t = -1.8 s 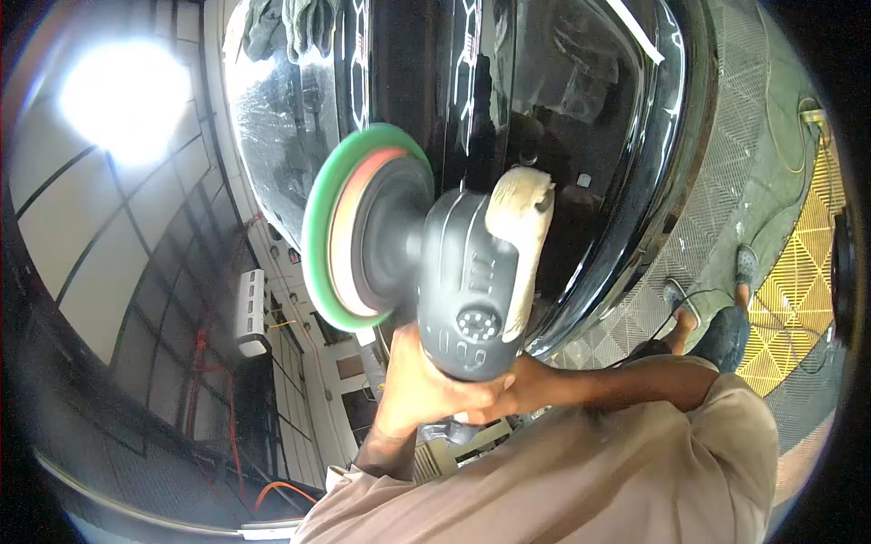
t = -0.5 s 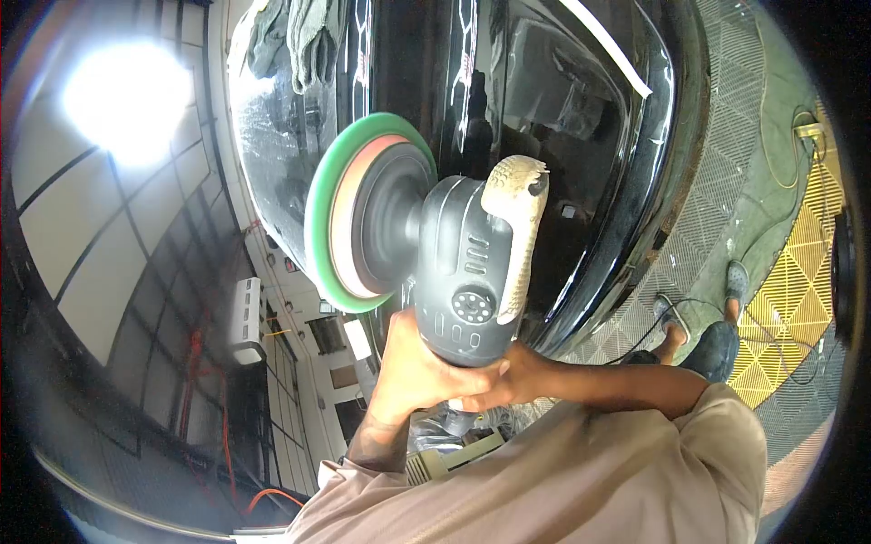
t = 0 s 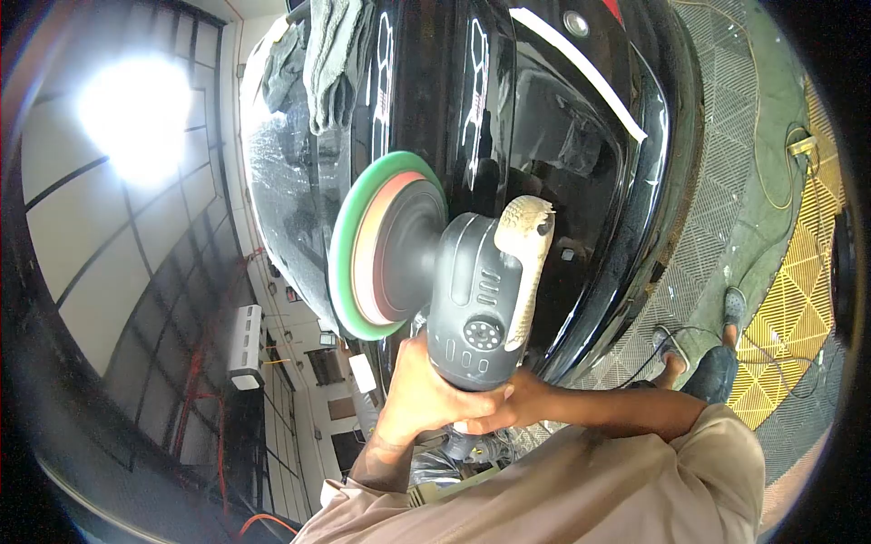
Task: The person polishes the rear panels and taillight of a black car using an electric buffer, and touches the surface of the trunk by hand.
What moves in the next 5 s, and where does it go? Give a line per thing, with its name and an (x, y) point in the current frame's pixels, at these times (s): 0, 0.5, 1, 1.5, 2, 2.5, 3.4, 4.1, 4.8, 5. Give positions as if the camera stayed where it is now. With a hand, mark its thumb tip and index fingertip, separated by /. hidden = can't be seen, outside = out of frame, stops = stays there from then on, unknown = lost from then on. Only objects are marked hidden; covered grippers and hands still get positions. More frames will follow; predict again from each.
gray electric buffer with green pad: (455, 283) (450, 319) (433, 384) (442, 388) (439, 404) (422, 422) (435, 404) (464, 298) (473, 294) (482, 243)
left hand: (503, 386)/(484, 344) (486, 413)/(472, 377) (468, 453)/(453, 407) (466, 451)/(451, 403) (467, 461)/(451, 418) (471, 461)/(456, 421) (477, 464)/(457, 412) (504, 399)/(486, 356) (529, 379)/(509, 349) (530, 355)/(500, 312)
right hand: (462, 431)/(447, 366) (456, 452)/(444, 414) (456, 478)/(438, 434) (448, 471)/(430, 435) (462, 480)/(443, 447) (466, 480)/(449, 441) (468, 480)/(447, 430) (469, 440)/(451, 386) (498, 432)/(470, 366) (496, 398)/(476, 367)

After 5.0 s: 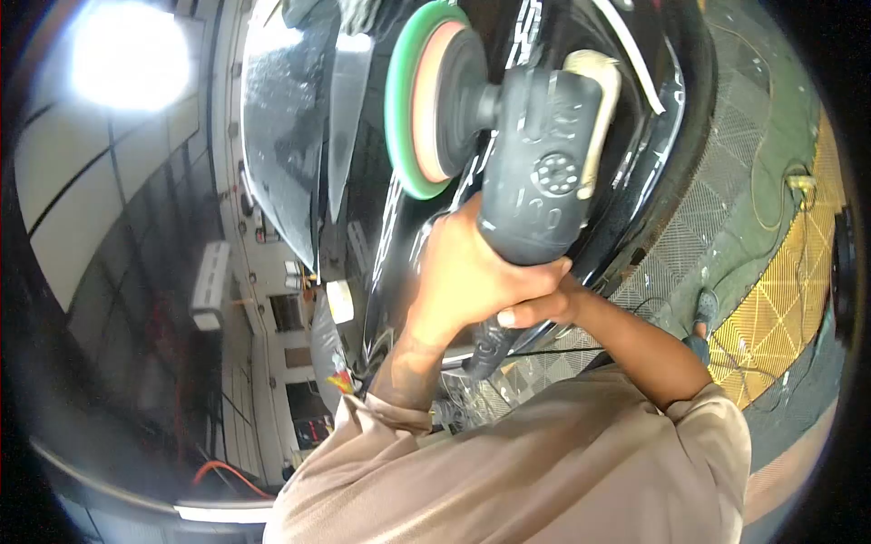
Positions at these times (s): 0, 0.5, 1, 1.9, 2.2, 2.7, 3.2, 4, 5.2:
gray electric buffer with green pad: (514, 152) (459, 267) (420, 335) (420, 340) (421, 345) (424, 329) (496, 210) (436, 339) (495, 206)
left hand: (553, 268)/(523, 224) (478, 360)/(461, 314) (453, 396)/(444, 364) (458, 397)/(449, 368) (459, 401)/(449, 371) (460, 393)/(448, 368) (512, 320)/(487, 276) (462, 401)/(452, 371) (511, 318)/(483, 267)
right hand: (507, 318)/(485, 285) (456, 388)/(452, 347) (437, 416)/(428, 383) (445, 421)/(428, 378) (445, 423)/(431, 383) (439, 419)/(428, 386) (471, 358)/(450, 311) (449, 424)/(442, 378) (473, 355)/(452, 297)

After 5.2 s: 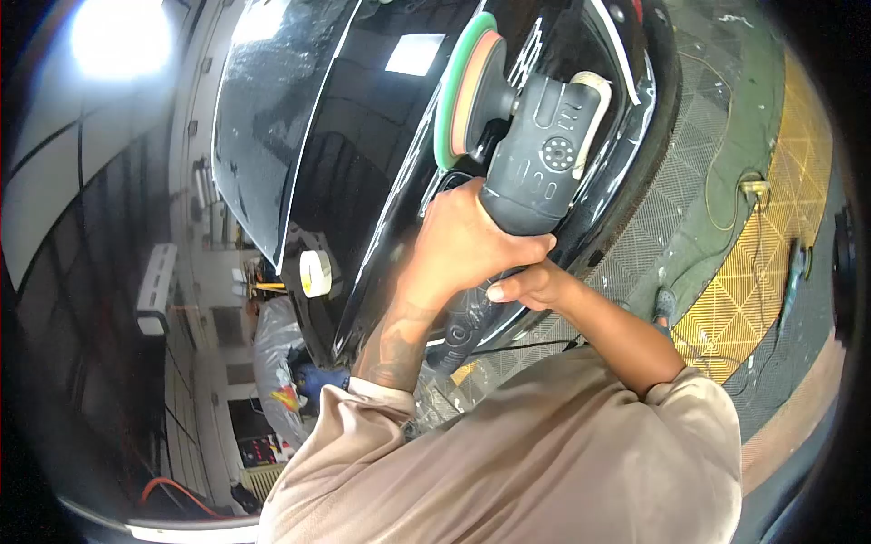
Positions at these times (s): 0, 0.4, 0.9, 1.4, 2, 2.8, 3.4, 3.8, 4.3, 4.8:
gray electric buffer with green pad: (521, 143) (442, 265) (436, 304) (444, 270) (509, 163) (422, 313) (429, 305) (448, 256) (511, 153) (411, 313)
left hand: (541, 243)/(504, 202) (479, 347)/(462, 307) (461, 372)/(452, 345) (473, 350)/(459, 323) (544, 252)/(508, 221) (468, 378)/(448, 318) (468, 367)/(455, 338) (482, 336)/(465, 307) (532, 254)/(497, 220) (461, 372)/(445, 337)
right hand: (493, 295)/(464, 242) (454, 382)/(442, 340) (438, 403)/(429, 372) (441, 390)/(426, 350) (492, 314)/(460, 252) (451, 399)/(435, 357) (447, 397)/(436, 366) (450, 385)/(430, 345) (491, 305)/(456, 250) (447, 406)/(431, 364)

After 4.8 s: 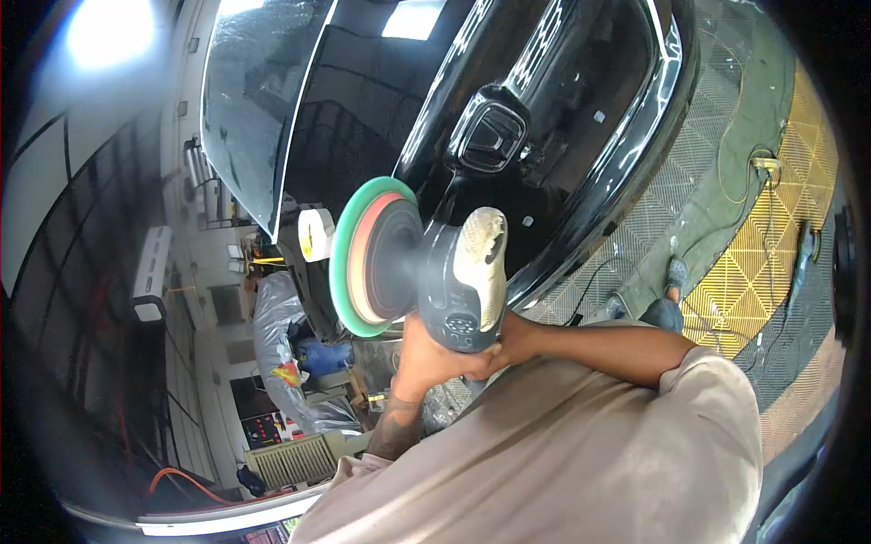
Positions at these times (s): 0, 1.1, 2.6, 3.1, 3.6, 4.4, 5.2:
gray electric buffer with green pad: (431, 275) (519, 156) (447, 268) (457, 260) (461, 225) (558, 82) (423, 277)
left hand: (496, 342)/(476, 301) (554, 253)/(524, 211) (497, 342)/(481, 305) (497, 336)/(482, 302) (510, 313)/(492, 282) (594, 182)/(565, 148) (488, 350)/(468, 312)
right hand: (473, 381)/(452, 334) (500, 325)/(472, 271) (470, 378)/(455, 335) (467, 373)/(454, 335) (473, 367)/(454, 328) (548, 257)/(498, 196) (463, 388)/(445, 344)

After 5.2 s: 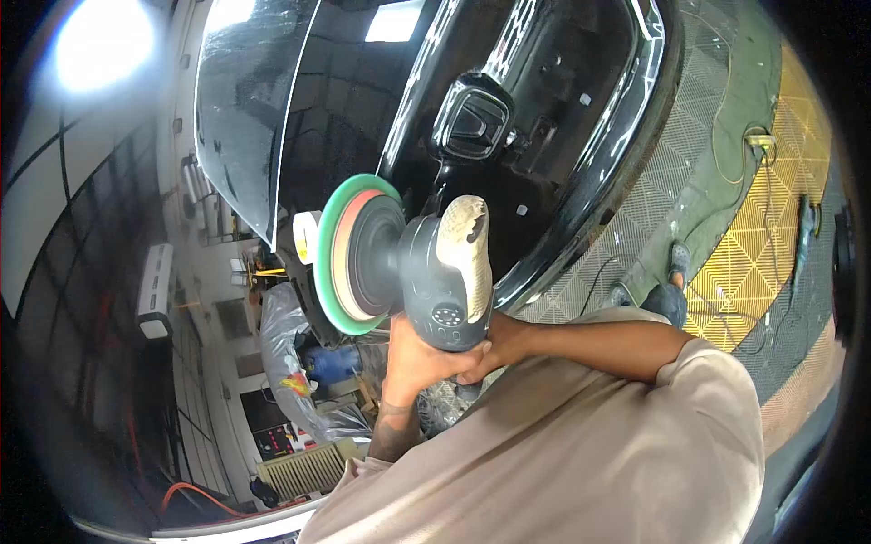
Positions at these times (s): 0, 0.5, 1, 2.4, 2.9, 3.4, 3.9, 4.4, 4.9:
gray electric buffer with green pad: (416, 272) (443, 252) (514, 95) (471, 496) (608, 448) (698, 408) (736, 357) (686, 465) (672, 497)
left hand: (486, 341)/(464, 304) (487, 334)/(472, 303) (564, 200)/(535, 172) (529, 500)/(501, 480) (689, 447)/(680, 445) (731, 413)/(724, 410) (758, 391)/(736, 395) (714, 444)/(713, 434) (671, 490)/(682, 484)
right hand: (464, 383)/(445, 340) (463, 374)/(445, 336) (516, 278)/(472, 212) (574, 511)/(562, 482) unknown

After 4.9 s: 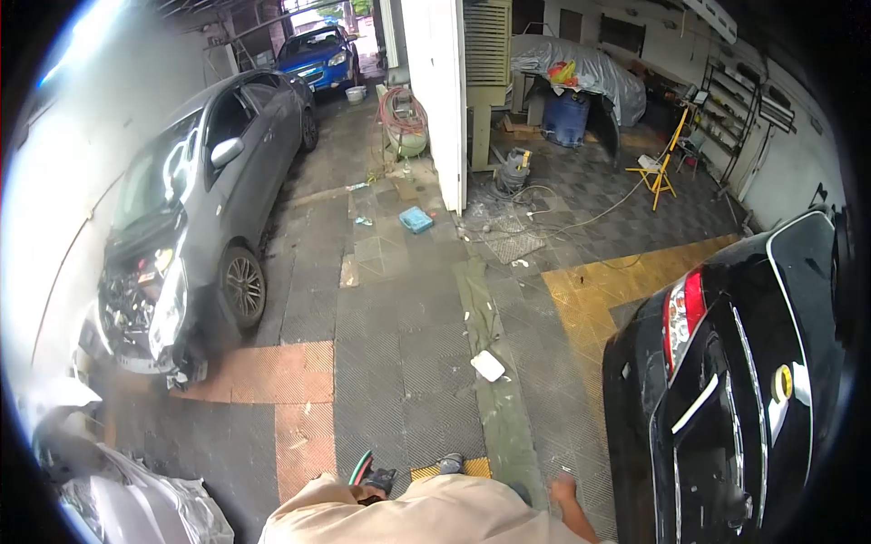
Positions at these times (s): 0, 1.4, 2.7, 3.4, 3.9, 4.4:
gray electric buffer with green pad: (374, 479) (428, 456) (424, 467) (429, 446) hidden hidden
left hand: (390, 485)/(383, 489) (447, 452)/(420, 462) (428, 470)/(408, 471) (421, 456)/(409, 451) unknown
right hand: (547, 482)/(553, 473) (484, 372)/(483, 361) (490, 377)/(490, 367) (508, 358)/(503, 353) (556, 453)/(554, 443) outside

